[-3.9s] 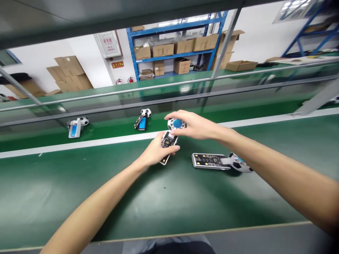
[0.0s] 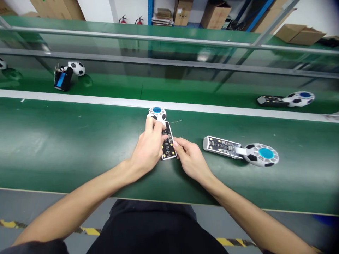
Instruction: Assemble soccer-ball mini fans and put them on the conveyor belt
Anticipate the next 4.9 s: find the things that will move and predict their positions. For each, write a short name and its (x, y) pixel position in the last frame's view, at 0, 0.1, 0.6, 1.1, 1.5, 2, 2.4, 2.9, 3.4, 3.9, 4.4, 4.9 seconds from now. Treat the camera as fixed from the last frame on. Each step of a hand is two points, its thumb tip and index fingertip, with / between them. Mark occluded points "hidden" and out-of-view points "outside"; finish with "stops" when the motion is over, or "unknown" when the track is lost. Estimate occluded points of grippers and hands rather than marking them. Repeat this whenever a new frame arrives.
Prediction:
soccer-ball mini fan with white handle: (163, 133) (163, 133) (162, 132) (160, 131) (160, 127) (165, 121) (163, 123) (164, 126) (163, 126) (162, 130) (165, 132) (164, 132)
left hand: (163, 135)/(166, 132) (162, 134)/(165, 131) (160, 133)/(164, 129) (159, 131)/(160, 126) (163, 129)/(162, 124) (167, 125)/(161, 124) (167, 135)/(165, 120) (159, 142)/(157, 120) (163, 131)/(160, 121) (157, 127)/(159, 124) (156, 126)/(158, 122) (156, 123)/(155, 123)
right hand: (172, 141)/(162, 141) (172, 141)/(163, 139) (169, 140)/(164, 138) (169, 134)/(161, 126) (171, 129)/(162, 125) (163, 132)/(161, 114) (164, 133)/(170, 110) (164, 125)/(169, 129) (157, 114)/(170, 123) (156, 125)/(161, 126) (160, 127)/(158, 130) (160, 125)/(157, 130)

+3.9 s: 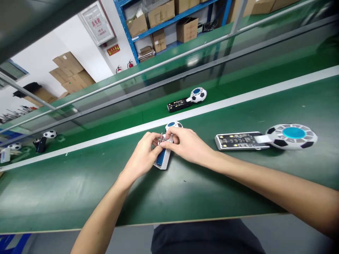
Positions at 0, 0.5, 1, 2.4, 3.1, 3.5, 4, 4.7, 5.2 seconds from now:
soccer-ball mini fan with white handle: (166, 145) (171, 147) (170, 146) (109, 124) stops
soccer-ball mini fan with black handle: (188, 101) (188, 101) (188, 101) (158, 124) (175, 153) (177, 156) (181, 159) stops
left hand: (164, 143)/(165, 140) (163, 143)/(164, 139) (162, 140)/(161, 140) (169, 140)/(159, 135) (184, 151)/(175, 149) (186, 154)/(177, 149) (183, 152)/(177, 148) (177, 151)/(176, 148) (176, 150)/(175, 149)
right hand: (162, 142)/(167, 141) (166, 143)/(166, 146) (166, 141)/(166, 146) (160, 110)/(157, 104) (178, 145)/(174, 148) (178, 146)/(177, 150) (179, 145)/(178, 148) (176, 148)/(178, 150) (175, 147)/(178, 149)

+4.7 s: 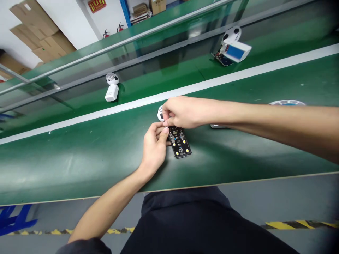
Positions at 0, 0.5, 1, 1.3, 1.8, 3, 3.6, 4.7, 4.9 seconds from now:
soccer-ball mini fan with black handle: (174, 132) (173, 132) (173, 131) (171, 131) (172, 130) (167, 129) stops
left hand: (169, 128)/(168, 126) (167, 127)/(167, 126) (167, 130)/(177, 116) (167, 130)/(174, 117) (168, 133)/(170, 125) (167, 131)/(163, 123) (168, 132)/(164, 125) (164, 129)/(162, 124) (162, 128)/(162, 123)
right hand: (168, 125)/(170, 127) (167, 124)/(170, 125) (178, 129)/(174, 135) (178, 124)/(171, 132) (179, 133)/(175, 137) (177, 132)/(167, 131) (180, 132)/(166, 128) (181, 129)/(168, 126) (177, 131)/(166, 128)

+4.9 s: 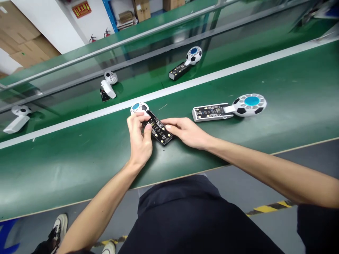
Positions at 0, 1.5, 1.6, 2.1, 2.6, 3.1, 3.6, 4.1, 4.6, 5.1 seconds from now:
soccer-ball mini fan with black handle: (152, 124) (153, 113) (155, 115) (155, 114) (152, 114) (160, 66) (82, 92) stops
soccer-ball mini fan with black handle: (186, 64) (186, 64) (186, 64) (186, 64) (186, 64) (119, 83) (143, 105) (158, 122) (155, 125) (156, 126)
left hand: (150, 124)/(150, 119) (149, 109)/(151, 111) (147, 109)/(150, 111) (147, 112)/(148, 113) (148, 104)/(146, 109) (122, 94)/(117, 90) (154, 116)/(147, 110) (155, 120)/(158, 120) (156, 122)/(157, 121) (156, 123)/(157, 122)
right hand: (164, 126)/(154, 124) (158, 116)/(150, 109) (152, 113)/(149, 113) (151, 111)/(150, 116) (155, 113)/(150, 108) (164, 68)/(163, 63) (132, 84)/(139, 85) (147, 98)/(146, 105) (156, 117)/(148, 118) (153, 116)/(151, 119)

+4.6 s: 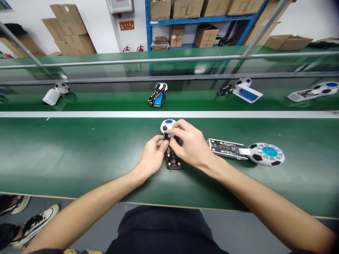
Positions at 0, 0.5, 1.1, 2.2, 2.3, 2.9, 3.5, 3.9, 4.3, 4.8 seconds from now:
soccer-ball mini fan with black handle: (171, 144) (172, 145) (173, 146) (171, 143) (171, 142) (170, 143) (173, 136) (168, 139) (172, 139) (172, 143)
left hand: (171, 141)/(171, 140) (171, 142)/(171, 140) (171, 141)/(172, 140) (165, 140)/(173, 130) (163, 140)/(169, 129) (164, 144)/(168, 137) (170, 141)/(169, 132) (172, 137)/(168, 134) (171, 134)/(171, 131) (165, 134)/(163, 133)
right hand: (173, 136)/(165, 134) (170, 134)/(168, 137) (167, 134)/(171, 137) (176, 140)/(170, 144) (174, 148)/(171, 153) (181, 144)/(172, 149) (177, 144)/(168, 141) (174, 145)/(173, 138) (173, 143)/(175, 126) (167, 135)/(163, 137)

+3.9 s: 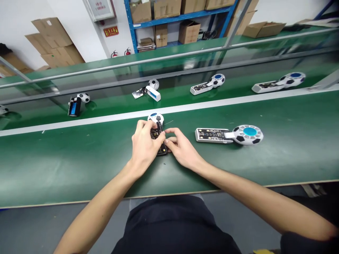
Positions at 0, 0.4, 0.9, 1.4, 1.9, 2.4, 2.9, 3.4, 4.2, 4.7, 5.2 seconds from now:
soccer-ball mini fan with black handle: (158, 134) (161, 133) (161, 137) (161, 136) (159, 135) (188, 99) (181, 87) (172, 86) stops
soccer-ball mini fan with white handle: (208, 84) (208, 84) (208, 84) (208, 84) (208, 84) (163, 89) (148, 93) (156, 131) (167, 140) (169, 143) (163, 143)
left hand: (162, 132)/(158, 130) (160, 129)/(160, 126) (155, 130)/(154, 130) (152, 131)/(152, 131) (154, 127)/(152, 128) (156, 100)/(153, 94) (150, 105)/(145, 105) (167, 152)/(156, 143) (167, 134)/(167, 137) (166, 138)/(168, 139) (161, 137)/(164, 137)
right hand: (165, 139)/(164, 133) (164, 138)/(164, 122) (157, 131)/(155, 134) (157, 130)/(155, 135) (160, 130)/(156, 133) (192, 92)/(186, 90) (182, 95)/(182, 84) (153, 107)/(154, 111) (164, 137)/(158, 137) (168, 133)/(165, 137) (164, 134)/(162, 136)

